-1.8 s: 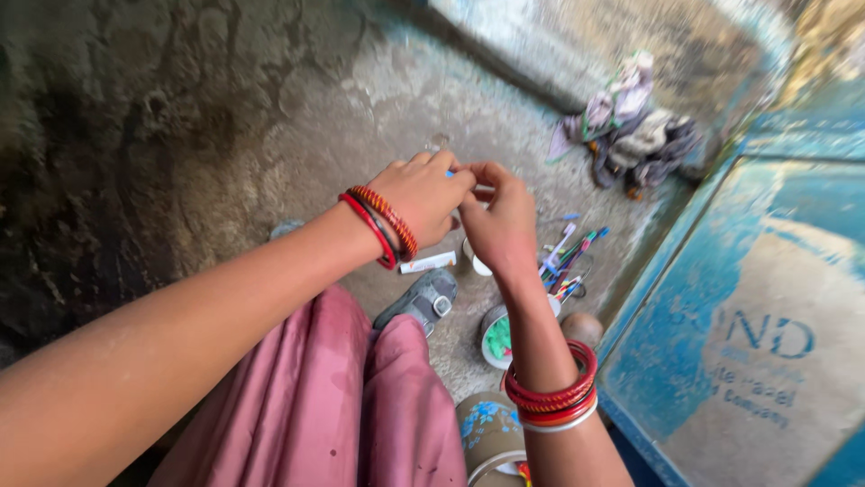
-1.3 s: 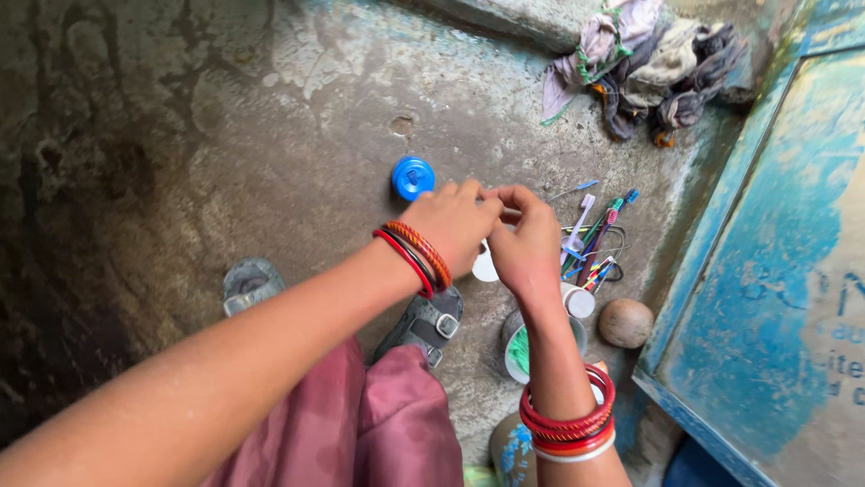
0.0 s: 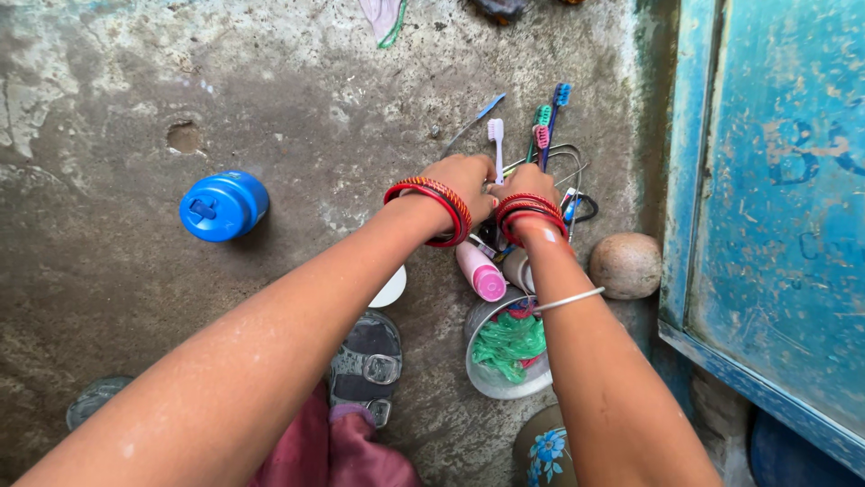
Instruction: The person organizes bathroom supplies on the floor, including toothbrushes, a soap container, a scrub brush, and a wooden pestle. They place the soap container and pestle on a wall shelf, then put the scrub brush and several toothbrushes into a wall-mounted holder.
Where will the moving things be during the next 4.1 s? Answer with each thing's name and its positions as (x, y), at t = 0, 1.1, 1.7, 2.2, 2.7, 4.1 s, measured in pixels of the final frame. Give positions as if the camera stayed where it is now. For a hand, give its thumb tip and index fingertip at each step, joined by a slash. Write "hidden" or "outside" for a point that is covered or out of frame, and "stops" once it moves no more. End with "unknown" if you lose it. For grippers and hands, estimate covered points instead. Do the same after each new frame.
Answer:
lilac toothbrush: (497, 152) (530, 99) (532, 132) (534, 127) (552, 126) (512, 113)
plain metal tongue cleaner: hidden (533, 185) (529, 190) (579, 175) (560, 165) (480, 211)
left hand: (493, 202)/(488, 174) (497, 143)/(505, 120) (498, 161)/(506, 157) (498, 163)/(509, 155) (527, 169)/(548, 156) (499, 149)/(508, 149)
right hand: (491, 191)/(509, 190) (571, 127)/(558, 131) (532, 175)/(557, 181) (584, 148)/(575, 153) (631, 123)/(620, 122) (522, 180)/(533, 181)

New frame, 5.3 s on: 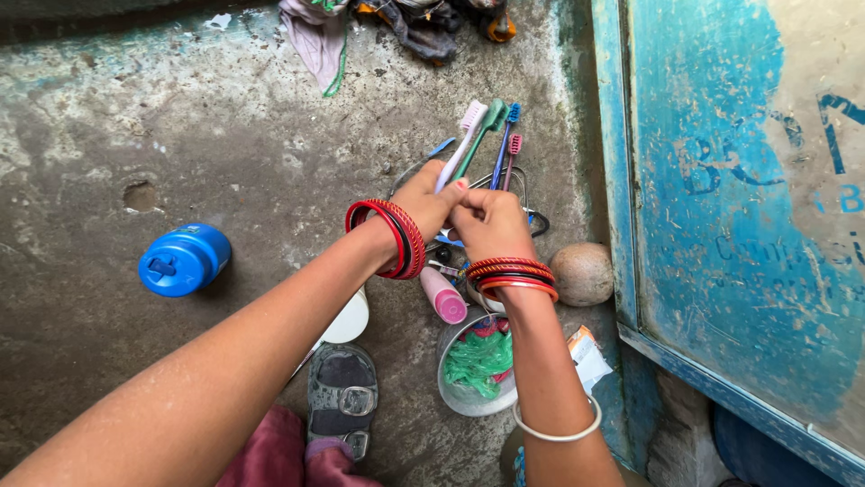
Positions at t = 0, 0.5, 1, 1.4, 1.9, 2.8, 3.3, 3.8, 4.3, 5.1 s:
lilac toothbrush: (454, 158) (460, 154) (450, 160) (451, 148) (467, 143) (459, 155) (456, 141) (447, 153) (445, 159) (406, 127)
green toothbrush: (470, 153) (470, 153) (461, 161) (460, 161) (462, 171) (456, 143) (461, 145) hidden hidden hidden
dark blue toothbrush: (500, 160) (500, 160) (487, 169) (499, 165) (485, 162) (469, 160) (475, 154) (454, 161) (456, 170) (396, 137)
maroon toothbrush with pink bristles: (510, 169) (510, 169) (510, 169) (510, 169) (510, 169) (492, 189) (485, 162) (463, 167) (461, 172) (418, 153)
blue and yellow child's toothbrush: (472, 265) (472, 265) (472, 265) (472, 265) (472, 265) (472, 265) (472, 265) (472, 265) (486, 222) (362, 274)
left hand: (464, 182)/(460, 180) (464, 186)/(469, 173) (449, 198)/(463, 172) (479, 171)/(466, 166) (479, 181)/(468, 153) (462, 182)/(450, 156) (493, 184)/(467, 166) (474, 198)/(456, 178) (462, 201)/(454, 185) (429, 173)/(429, 158)
right hand: (451, 202)/(440, 208) (493, 216)/(499, 222) (465, 210)/(476, 223) (477, 238)/(473, 235) (454, 242)/(450, 237) (481, 210)/(487, 222) (461, 217)/(459, 226) (494, 248)/(497, 258) (513, 218)/(509, 227) (438, 176)/(432, 214)

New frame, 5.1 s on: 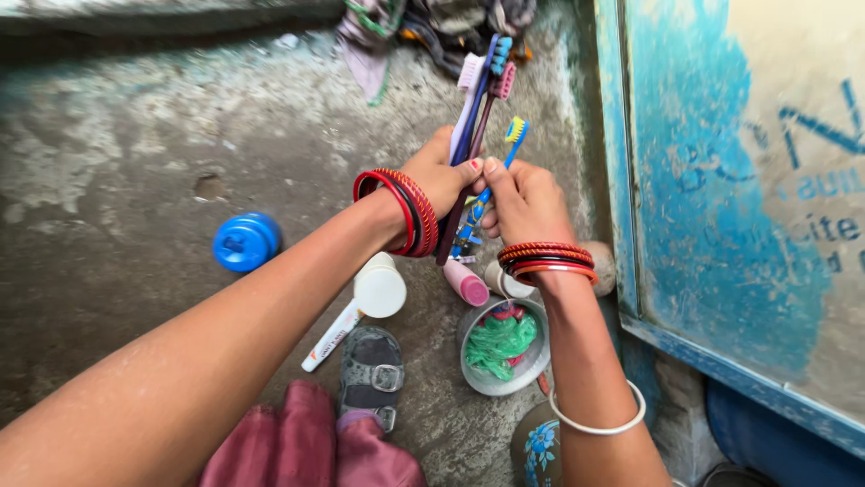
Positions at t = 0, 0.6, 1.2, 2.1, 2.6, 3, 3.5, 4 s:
lilac toothbrush: (461, 124) outside hidden hidden hidden hidden hidden hidden
dark blue toothbrush: (470, 124) outside hidden hidden hidden hidden hidden hidden
maroon toothbrush with pink bristles: (476, 142) outside hidden hidden hidden hidden hidden hidden
left hand: (479, 162)/(477, 151) outside unknown

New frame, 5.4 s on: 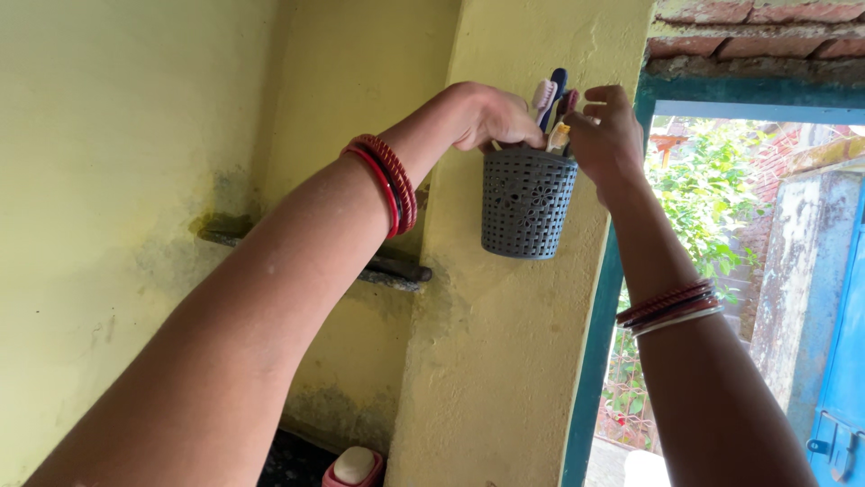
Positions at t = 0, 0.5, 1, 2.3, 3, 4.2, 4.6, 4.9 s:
maroon toothbrush with pink bristles: (565, 108) (569, 112) (569, 129) hidden hidden hidden hidden hidden
left hand: (544, 153)/(538, 158) (569, 114)/(530, 141) (569, 120)/(507, 136) (475, 385)/(432, 353) outside outside outside outside
right hand: (569, 118)/(591, 102) (569, 123)/(589, 111) (570, 145)/(600, 120) (486, 392)/(501, 354) outside outside outside outside

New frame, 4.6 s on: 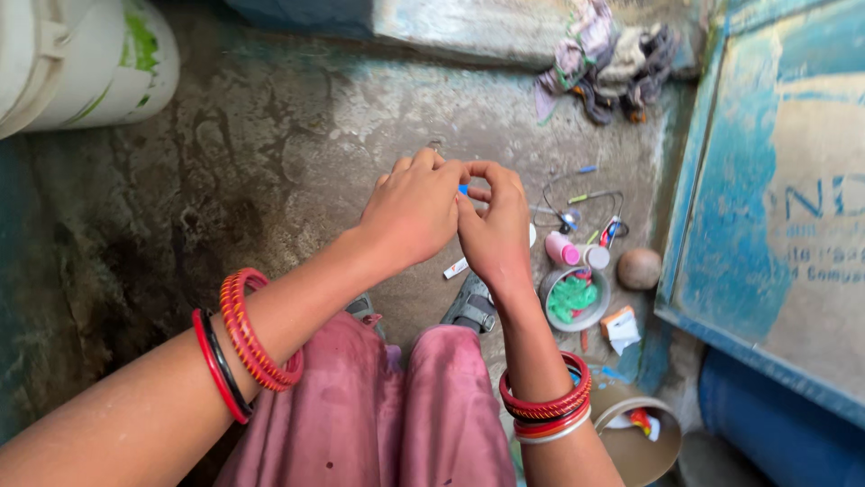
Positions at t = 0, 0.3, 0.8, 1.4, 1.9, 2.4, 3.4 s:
left hand: (451, 199)/(458, 181) (505, 241)/(509, 226) (568, 253)/(568, 242) (582, 242)/(580, 228) (585, 241)/(584, 228) (634, 270)/(627, 256) (746, 282)/(717, 292)
right hand: (456, 196)/(465, 170) (510, 242)/(518, 224) (568, 255)/(573, 239) (601, 247)/(603, 239) (607, 244)/(604, 243) (640, 253)/(641, 245) (719, 297)/(727, 273)

